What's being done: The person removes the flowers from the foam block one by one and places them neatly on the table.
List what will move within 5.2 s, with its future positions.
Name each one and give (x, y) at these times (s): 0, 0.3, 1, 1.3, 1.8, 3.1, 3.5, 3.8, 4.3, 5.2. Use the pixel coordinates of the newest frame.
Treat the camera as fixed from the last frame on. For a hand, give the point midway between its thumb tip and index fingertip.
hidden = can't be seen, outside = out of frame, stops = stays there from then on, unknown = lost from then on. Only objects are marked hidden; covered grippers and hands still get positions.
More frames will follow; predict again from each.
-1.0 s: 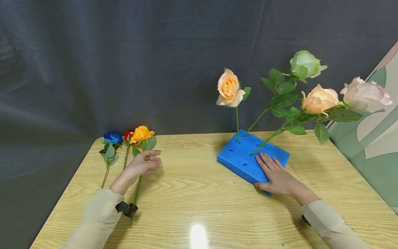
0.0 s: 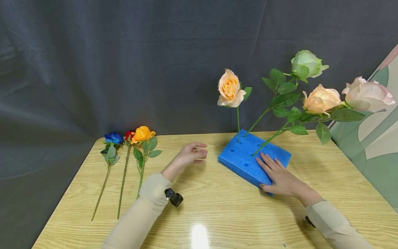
peach rose: (237, 107) (237, 107) (232, 116) (233, 124) (233, 123) (227, 134) (223, 134) (220, 129) (217, 122) (212, 122)
pale green rose: (281, 94) (281, 94) (272, 93) (267, 93) stops
left hand: (210, 149) (218, 147) (228, 143) (232, 141) (236, 139) (236, 137) (238, 140) (237, 140) (235, 138) (232, 137)
right hand: (263, 172) (263, 173) (270, 174) (275, 173) (273, 168) stops

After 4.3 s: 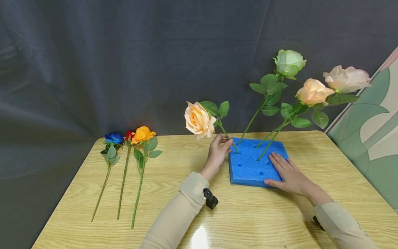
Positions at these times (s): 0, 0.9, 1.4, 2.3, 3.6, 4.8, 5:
peach rose: (218, 122) (213, 122) (211, 122) (201, 119) (197, 138) (176, 153) (172, 154)
left hand: (236, 139) (234, 138) (232, 136) (219, 132) (206, 154) (181, 166) (177, 167)

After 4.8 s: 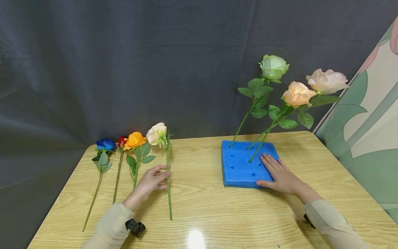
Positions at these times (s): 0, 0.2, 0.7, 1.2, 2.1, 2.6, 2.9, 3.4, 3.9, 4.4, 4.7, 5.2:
peach rose: (167, 156) (164, 157) (160, 161) stops
pale green rose: (257, 97) (257, 97) (257, 97) (257, 97) (257, 97) (257, 97) (257, 97) (253, 100) (250, 101) (251, 101) (257, 108) (234, 102)
left hand: (174, 170) (170, 171) (164, 174) (160, 176) (179, 163) (210, 151) (222, 148) (229, 145) (233, 145) (236, 146) (240, 146) (236, 145)

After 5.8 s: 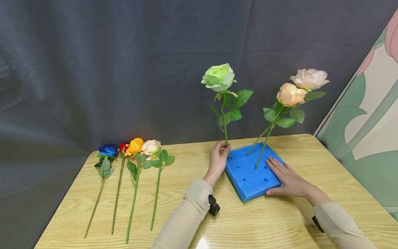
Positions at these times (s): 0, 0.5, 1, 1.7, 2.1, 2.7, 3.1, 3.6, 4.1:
pale green rose: (223, 105) (222, 106) (203, 100) (189, 110) (184, 120) (180, 144) (180, 154) (180, 161) (177, 168)
left hand: (234, 146) (234, 145) (229, 137) (209, 144) (198, 155) (188, 173) (186, 179) (185, 182) (182, 188)

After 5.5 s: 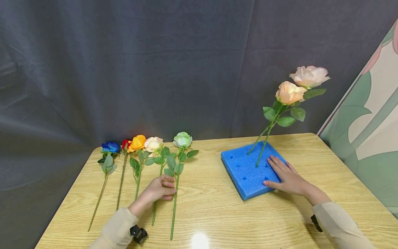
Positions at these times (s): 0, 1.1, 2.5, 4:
peach rose: (276, 117) (276, 117) (276, 117) (283, 126)
left hand: (180, 185) (222, 153) (260, 153) (268, 158)

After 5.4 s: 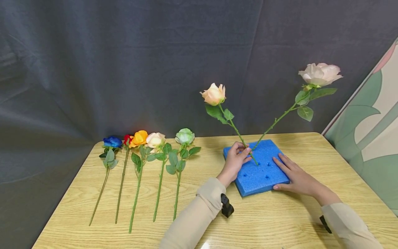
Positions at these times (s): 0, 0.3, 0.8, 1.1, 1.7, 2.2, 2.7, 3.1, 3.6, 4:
peach rose: (229, 119) (229, 119) (223, 122) (217, 128) (207, 151) (205, 159) (205, 161) stops
left hand: (254, 148) (249, 147) (236, 146) (228, 152) (215, 170) (212, 177) (211, 178) (210, 181) (206, 182) (207, 183)

